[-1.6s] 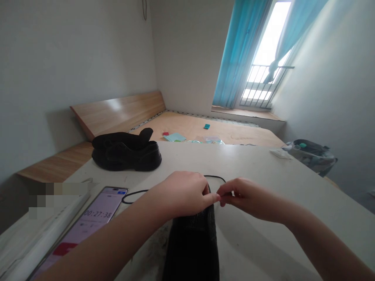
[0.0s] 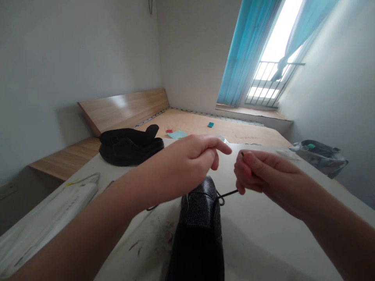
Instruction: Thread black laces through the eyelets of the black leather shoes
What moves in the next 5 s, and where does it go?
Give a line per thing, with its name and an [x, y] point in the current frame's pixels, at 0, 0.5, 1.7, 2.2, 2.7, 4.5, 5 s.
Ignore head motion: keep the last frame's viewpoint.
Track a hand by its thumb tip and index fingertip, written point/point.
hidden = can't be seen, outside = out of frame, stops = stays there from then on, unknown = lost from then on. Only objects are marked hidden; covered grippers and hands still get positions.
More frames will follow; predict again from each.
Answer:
black shoelace: [226, 194] [164, 199] [155, 202] [154, 203] [151, 204] [219, 176] [207, 175]
left hand: [216, 152]/[227, 161] [185, 163]/[172, 176] [187, 193]/[173, 205] [183, 195]/[176, 206] [173, 197]/[176, 208] unknown
right hand: [241, 151]/[250, 182] [185, 188]/[187, 193] [195, 196]/[194, 192] [195, 195]/[190, 194] [194, 195]/[189, 194] [205, 157]/[206, 165] [201, 156]/[204, 163]

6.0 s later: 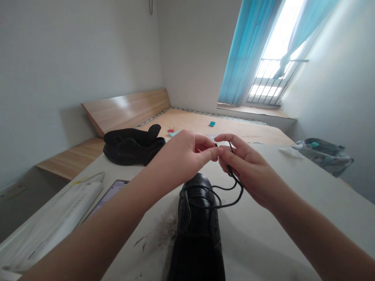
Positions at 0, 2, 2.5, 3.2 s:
black shoelace: [234, 195] [259, 171] [251, 182] [247, 178]
left hand: [223, 151]/[217, 162] [245, 202]/[242, 204] [238, 207]/[230, 200] [218, 231]/[208, 199]
right hand: [217, 146]/[212, 143] [325, 104]/[298, 134] [272, 150]/[280, 178] [306, 128]/[315, 172]

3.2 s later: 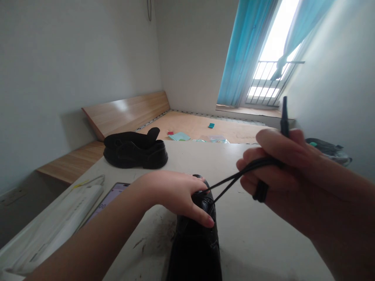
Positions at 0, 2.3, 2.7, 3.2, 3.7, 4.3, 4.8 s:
black shoelace: [234, 178] [192, 198] stops
black leather shoe: [196, 236] [195, 227] stops
left hand: [214, 230]/[205, 200] [191, 175]/[183, 181] [181, 188]/[171, 197] [174, 200]/[168, 204] [171, 206]/[166, 208] [173, 211]/[169, 213] [177, 208]/[175, 210]
right hand: [281, 133]/[293, 171] [232, 227]/[246, 226] [220, 218]/[236, 225] [216, 213]/[221, 221] [219, 217]/[222, 224] [214, 211]/[204, 207] [216, 209]/[210, 213]

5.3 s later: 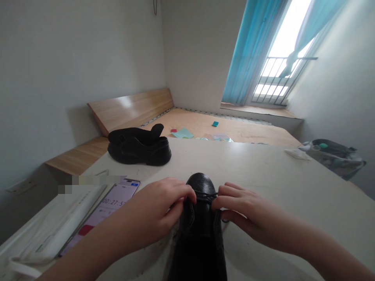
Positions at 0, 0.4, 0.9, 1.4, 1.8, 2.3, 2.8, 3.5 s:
black shoelace: [203, 197] [204, 197] [202, 198] [204, 199] hidden [221, 209] hidden hidden
black leather shoe: [199, 229] [204, 232] [200, 237] [199, 241] [199, 241] [199, 241] [199, 241] [207, 241]
left hand: [182, 200]/[195, 207] [178, 213]/[188, 218] [179, 205]/[183, 214] [185, 200]/[188, 208] [222, 133]/[216, 134] unknown
right hand: [220, 208]/[213, 217] [228, 242]/[222, 239] [234, 230]/[230, 234] [219, 207]/[226, 226] unknown

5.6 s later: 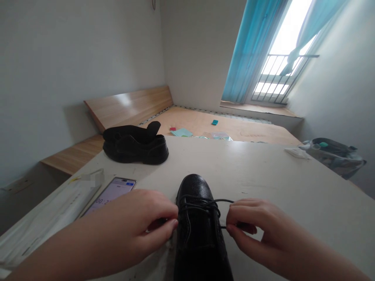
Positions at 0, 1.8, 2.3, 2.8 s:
black shoelace: [206, 205] [203, 206] [219, 218] [243, 222]
black leather shoe: [200, 231] [202, 235] [215, 263] [215, 263]
right hand: [231, 226]/[238, 245] [235, 237]/[220, 241] [235, 222]/[233, 240] unknown

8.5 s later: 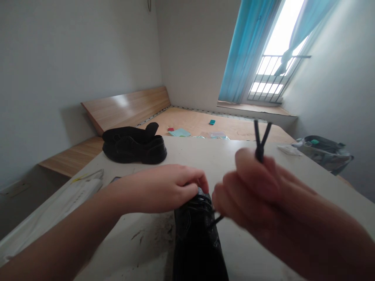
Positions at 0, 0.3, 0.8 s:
black shoelace: [218, 219] [224, 170] [201, 183]
right hand: [243, 172]/[262, 223] [235, 131]/[230, 147] [217, 142]/[215, 132]

